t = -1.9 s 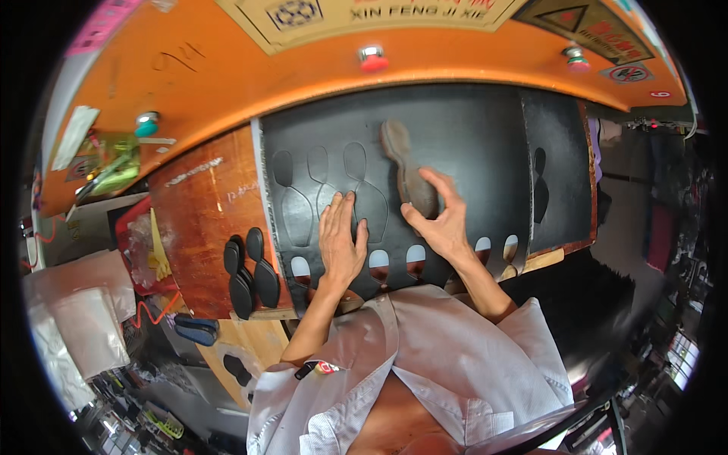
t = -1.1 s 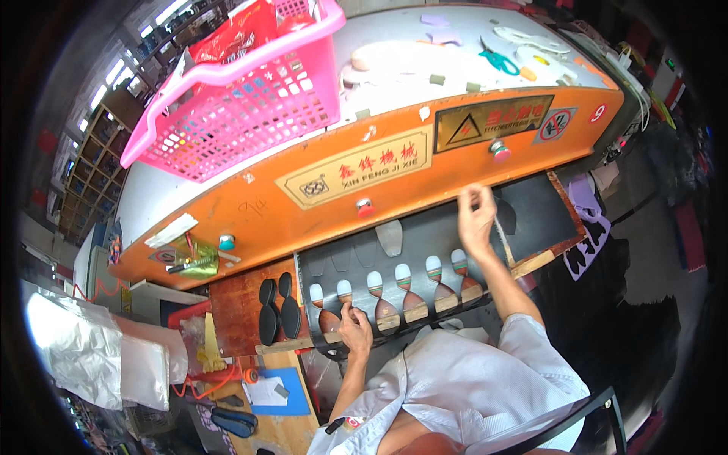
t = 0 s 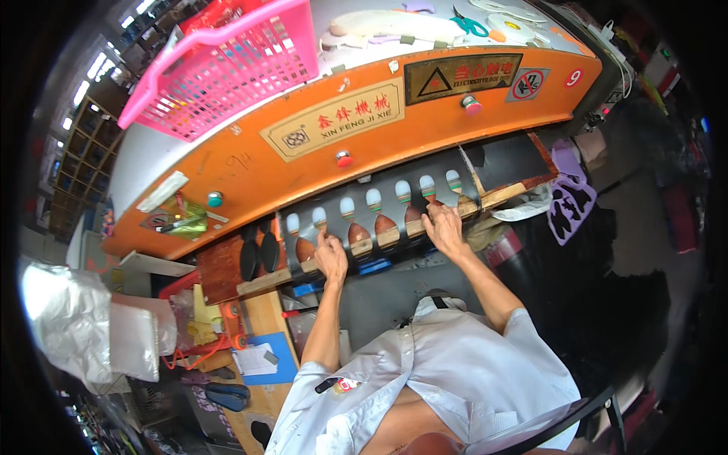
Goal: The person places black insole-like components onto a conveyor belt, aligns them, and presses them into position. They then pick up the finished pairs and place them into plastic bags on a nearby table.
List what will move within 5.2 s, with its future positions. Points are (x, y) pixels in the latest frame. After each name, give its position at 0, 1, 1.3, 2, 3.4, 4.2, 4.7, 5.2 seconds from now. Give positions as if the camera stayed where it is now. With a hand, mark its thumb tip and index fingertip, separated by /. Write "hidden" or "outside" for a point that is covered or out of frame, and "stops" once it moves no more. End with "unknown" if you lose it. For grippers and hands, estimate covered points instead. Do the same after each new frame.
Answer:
metal sole-shaped cutting die: (364, 179) (394, 210) (396, 196) hidden (431, 203) (417, 169) stops
large black rubber sheet: (381, 210) (382, 232) (381, 225) (377, 193) (387, 223) (381, 208) (377, 197) (384, 204)
red-brown sliding press board: (370, 218) (372, 243) (374, 231) (371, 196) (379, 230) (375, 213) (374, 200) (378, 210)
left hand: (332, 238)/(325, 231) (360, 278)/(357, 266) (359, 287)/(354, 278) (322, 219)/(314, 217) (392, 243)/(386, 224) (359, 240)/(350, 235) (346, 218)/(339, 215) (362, 239)/(349, 231)
right hand: (425, 218)/(430, 210) (400, 244)/(409, 217) (407, 196)/(415, 181) (436, 194)/(438, 184) (438, 237)/(444, 210) (466, 125)/(469, 128) (462, 181)/(467, 182) (474, 197)/(476, 204)

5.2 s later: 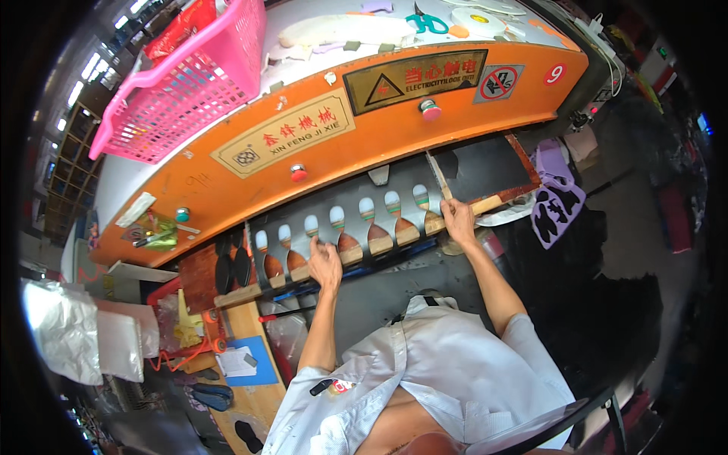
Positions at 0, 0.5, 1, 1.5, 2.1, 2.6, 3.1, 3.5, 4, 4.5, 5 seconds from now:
metal sole-shaped cutting die: (379, 175) (393, 214) (415, 213) (408, 172) (408, 172) (408, 172) (422, 209) (466, 216) (496, 222) stops
large black rubber sheet: (350, 210) (357, 241) (357, 241) (353, 220) (348, 203) (347, 217) (361, 250) (361, 250) (364, 263) (367, 260) (374, 253)
red-brown sliding press board: (345, 216) (356, 245) (356, 245) (350, 226) (344, 208) (330, 226) (361, 257) stops
left hand: (328, 245)/(316, 237) (386, 239)/(377, 217) (352, 282)/(346, 270) (334, 262)/(322, 256) (313, 222)/(304, 219) (332, 232)/(322, 228) (395, 249)/(387, 225) (412, 267)/(406, 245) (277, 343)/(275, 345) (270, 314)/(271, 322) (353, 301)/(348, 274)
right hand: (442, 202)/(446, 208) (396, 245)/(407, 218) (421, 247)/(429, 221) (432, 143)/(436, 143) (430, 189)/(437, 185) (446, 198)/(451, 197) (429, 237)/(442, 209) (471, 237)/(479, 226) (479, 278)/(484, 272) (467, 241)/(476, 244) (465, 283)/(464, 283)

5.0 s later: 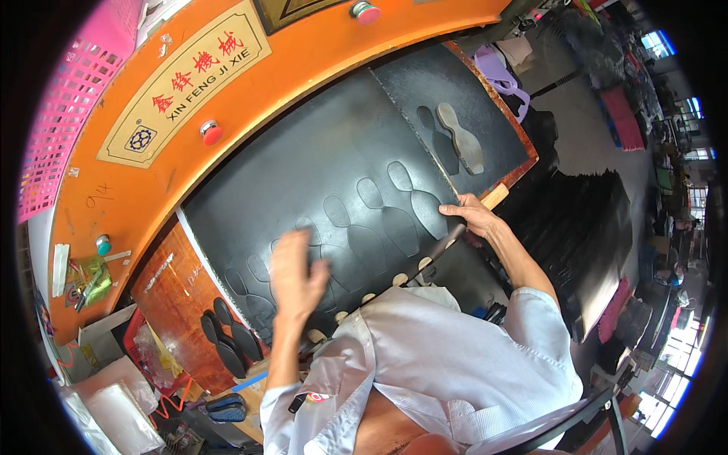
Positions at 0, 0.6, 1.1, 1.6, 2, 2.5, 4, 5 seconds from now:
bunch of black cut soles: hidden (337, 144) (397, 221) (323, 196) (362, 239) (320, 251) (207, 268) (214, 304)
left hand: (322, 267)/(307, 238) (327, 148)/(334, 138) (379, 242)/(399, 210) (325, 218)/(335, 188) (354, 249)/(370, 220) (315, 255)/(337, 228) (235, 262)/(236, 242) (231, 300)/(235, 281)
right hand: (439, 209)/(437, 209) (444, 210)/(449, 209) (404, 231)/(401, 233) (380, 252)/(380, 254) (386, 242)/(382, 244) (354, 263)/(352, 262) (319, 300)/(322, 300) (285, 317)/(285, 316)

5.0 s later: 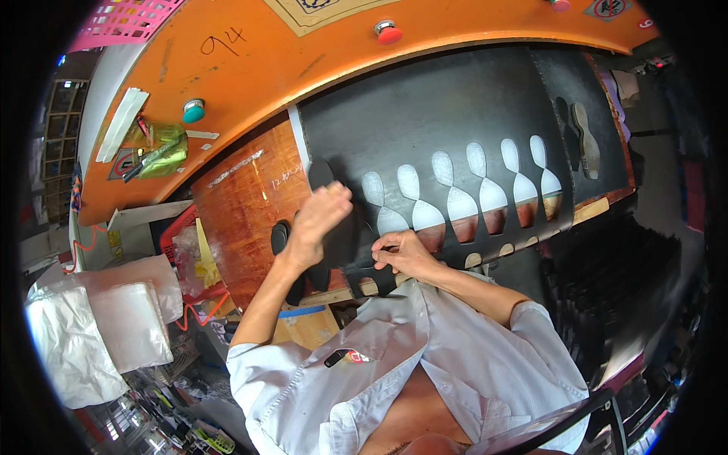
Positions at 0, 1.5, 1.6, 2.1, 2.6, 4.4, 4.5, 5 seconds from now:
bunch of black cut soles: (323, 216) (301, 258) (303, 258) (306, 260) stops
clear plastic bag: hidden hidden hidden hidden hidden (81, 382) (84, 390) (273, 386)
left hand: (328, 220)/(349, 199) (327, 269)/(330, 265) (326, 267)/(329, 265) (330, 268)/(324, 277) (359, 306)/(361, 300) (326, 349)/(326, 343) (320, 350)/(321, 343) (256, 400)/(245, 383)
right hand: (377, 256)/(376, 255) (313, 223)/(317, 209) (326, 218)/(325, 203) (372, 242)/(369, 242) (355, 269)/(352, 265) (113, 390)/(108, 383) (111, 393)/(108, 388) (331, 400)/(324, 394)

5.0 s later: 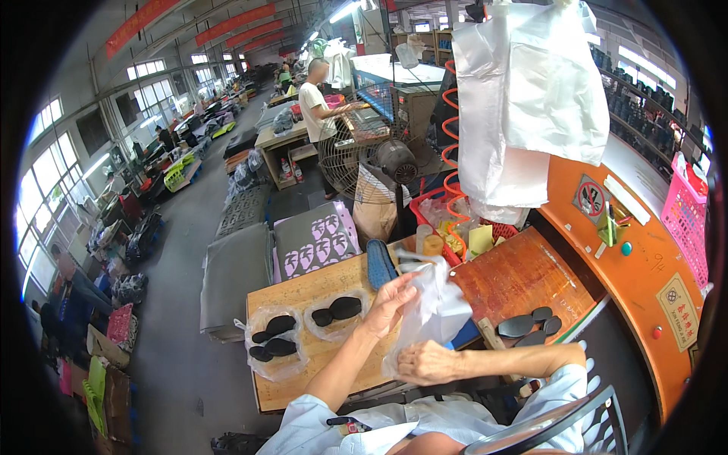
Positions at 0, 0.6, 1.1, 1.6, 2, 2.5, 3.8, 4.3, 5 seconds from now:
clear plastic bag: (430, 313) (358, 374) (341, 376) (360, 379) (354, 381) (358, 348) (394, 349) (353, 329) (386, 361)
left hand: (410, 288)/(421, 276) (330, 346)/(331, 338) (354, 364)/(353, 362) (322, 381)/(325, 381) (345, 381)/(332, 365) (315, 339)/(317, 336) (379, 363)/(368, 339) (295, 318)/(298, 318) (331, 369)/(338, 367)
right hand: (401, 377)/(409, 369) (359, 354)/(366, 361) (366, 364)/(371, 369) (392, 357)/(391, 357) (355, 371)/(359, 368) (391, 326)/(393, 320) (389, 353)/(382, 343) (416, 317)/(413, 302) (439, 344)/(436, 341)

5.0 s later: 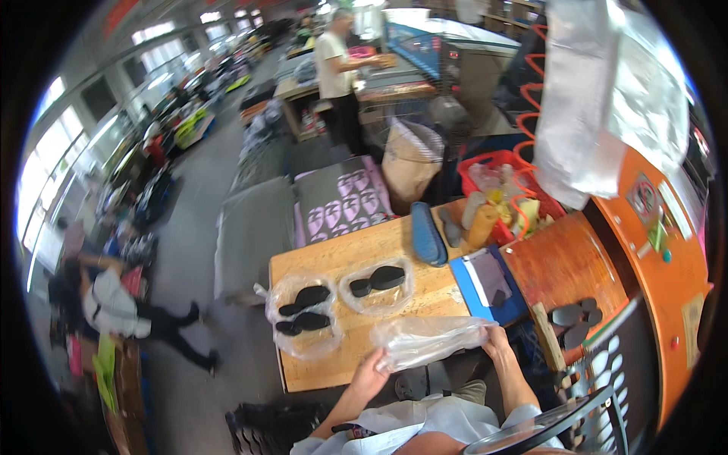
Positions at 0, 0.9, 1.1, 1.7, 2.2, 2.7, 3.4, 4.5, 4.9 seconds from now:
clear plastic bag: (430, 340) (393, 353) (408, 357) (411, 348) (394, 351) (402, 338) stops
left hand: (375, 351)/(383, 349) (341, 357)/(346, 353) (355, 368)/(362, 370) (360, 377)/(362, 372) (341, 357)/(344, 356) (402, 365)/(403, 352) (392, 358)/(390, 339) (380, 364)/(380, 338) (469, 315)/(471, 302)
right hand: (481, 322)/(478, 319) (449, 355)/(450, 352) (458, 322)/(452, 328) (465, 321)/(458, 321) (435, 339)/(439, 349) (435, 328)/(445, 316) (414, 356)/(408, 334) (411, 344)/(411, 341) (522, 336)/(528, 332)

